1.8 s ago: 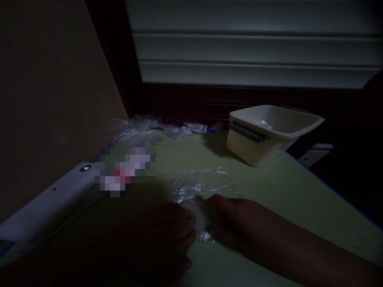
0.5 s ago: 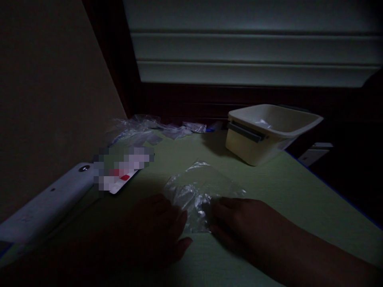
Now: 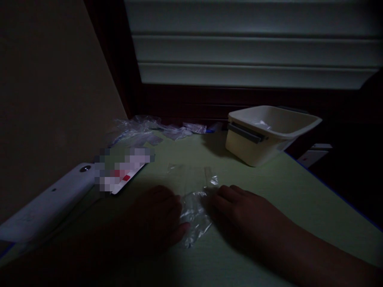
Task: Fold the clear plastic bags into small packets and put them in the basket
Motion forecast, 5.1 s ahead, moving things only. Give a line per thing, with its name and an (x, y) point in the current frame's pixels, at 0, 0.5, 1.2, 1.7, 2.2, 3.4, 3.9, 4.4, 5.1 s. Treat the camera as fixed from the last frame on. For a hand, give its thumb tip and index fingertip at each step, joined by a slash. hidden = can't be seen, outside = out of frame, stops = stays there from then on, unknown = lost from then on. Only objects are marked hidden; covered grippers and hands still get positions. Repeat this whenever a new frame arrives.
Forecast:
clear plastic bag: (194, 203) (191, 211) (200, 227) (198, 226) (197, 228) (200, 225) (200, 222) (199, 219) (196, 217)
left hand: (188, 220)/(179, 215) (187, 216)/(175, 222) (172, 192)/(168, 187) (173, 190)/(173, 187) (175, 191)/(178, 186) (170, 196)/(185, 191) unknown
right hand: (220, 210)/(211, 208) (219, 207)/(209, 208) (220, 197)/(223, 206) (217, 204)/(217, 209) (215, 185)/(211, 176) (207, 183)/(205, 168) (210, 180)/(214, 179) (214, 178)/(216, 176) (221, 181)/(212, 183)

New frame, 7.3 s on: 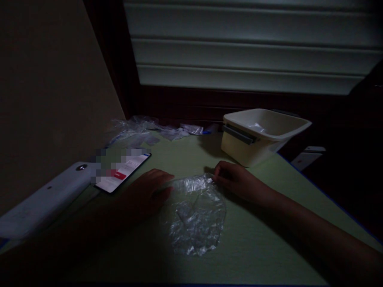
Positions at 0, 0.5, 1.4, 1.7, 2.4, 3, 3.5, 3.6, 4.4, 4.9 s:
clear plastic bag: (195, 214) (192, 205) (191, 207) (189, 206) (187, 206) (185, 208) (185, 208) (186, 207) (190, 206) (191, 204)
left hand: (170, 187)/(173, 181) (169, 185)/(168, 189) (165, 185)/(168, 189) (163, 185)/(167, 190) (157, 188)/(167, 189) (159, 199)/(172, 196) (163, 204)/(168, 205) (163, 204)/(165, 207) (169, 194)/(175, 182) (171, 191)/(170, 196)
right hand: (212, 178)/(216, 181) (211, 179)/(212, 173) (215, 184)/(214, 185) (221, 188)/(206, 191) (191, 235)/(185, 194) (190, 231)/(185, 193) (194, 223)/(189, 190) (207, 217)/(200, 190) (212, 193)/(216, 195) (209, 195)/(206, 182)

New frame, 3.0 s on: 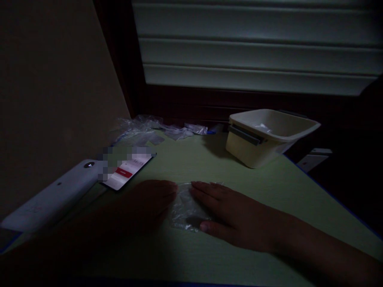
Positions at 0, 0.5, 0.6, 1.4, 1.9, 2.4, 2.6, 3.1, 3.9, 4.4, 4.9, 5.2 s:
left hand: (165, 197)/(177, 194) (168, 203)/(172, 204) (167, 203)/(170, 206) (174, 192)/(180, 181) (176, 190)/(175, 194) (172, 193)/(174, 197) (175, 193)/(176, 195) (176, 196)/(179, 200) (173, 195)/(179, 201) (176, 207)/(180, 208) (182, 212)/(177, 211) (183, 213)/(179, 214)
right hand: (196, 230)/(189, 192) (199, 222)/(194, 189) (212, 217)/(204, 190) (217, 193)/(221, 195) (214, 194)/(211, 182) (215, 197)/(212, 193) (216, 198)/(213, 193) (221, 196)/(214, 191) (190, 261)/(184, 205) (194, 254)/(187, 204) (200, 219)/(189, 205) (200, 216)/(189, 212)

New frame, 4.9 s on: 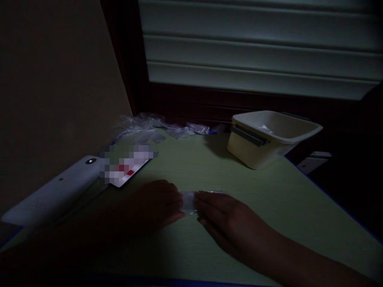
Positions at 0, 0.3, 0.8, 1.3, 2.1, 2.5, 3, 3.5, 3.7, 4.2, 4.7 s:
clear plastic bag: (193, 202) (193, 202) (194, 203) (200, 205) (203, 198) (198, 194) (198, 203) (196, 203) (196, 201) (195, 199) (197, 193)
left hand: (184, 211)/(179, 210) (185, 211)/(180, 213) (180, 209)/(182, 216) (188, 236)/(185, 218) (186, 221)/(183, 218) (185, 229)/(184, 227) (183, 220)/(195, 214) (175, 220)/(190, 217) (184, 217)/(188, 218) (187, 207)/(185, 214) (188, 204)/(183, 216)
right hand: (202, 218)/(191, 204) (202, 215)/(191, 210) (201, 219)/(189, 217) (186, 257)/(185, 204) (226, 214)/(217, 190) (206, 206)/(200, 202) (210, 210)/(195, 198) (207, 219)/(203, 222) (208, 208)/(207, 218) (209, 225)/(199, 218) (200, 214)/(199, 216)

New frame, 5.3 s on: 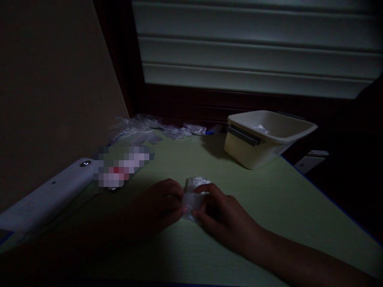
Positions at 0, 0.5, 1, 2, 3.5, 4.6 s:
clear plastic bag: (194, 197) (192, 197) (193, 197) (193, 197) (184, 205) (190, 211)
left hand: (185, 207)/(180, 216) (180, 206)/(179, 210) (180, 204)/(185, 207) (183, 215)/(192, 201) (173, 194)/(182, 188) (177, 207)/(188, 209)
right hand: (197, 212)/(192, 198) (193, 223)/(188, 220) (197, 226)/(190, 220) (199, 222)/(195, 219) (197, 229)/(184, 217) (196, 220)/(190, 212)

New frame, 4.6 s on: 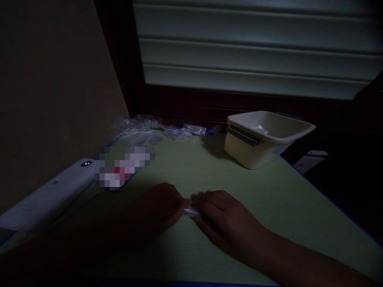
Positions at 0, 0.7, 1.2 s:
left hand: (178, 207)/(188, 209) (176, 209)/(178, 217) (185, 212)/(183, 212)
right hand: (197, 219)/(190, 211) (194, 225)/(189, 212) (205, 209)/(203, 214)

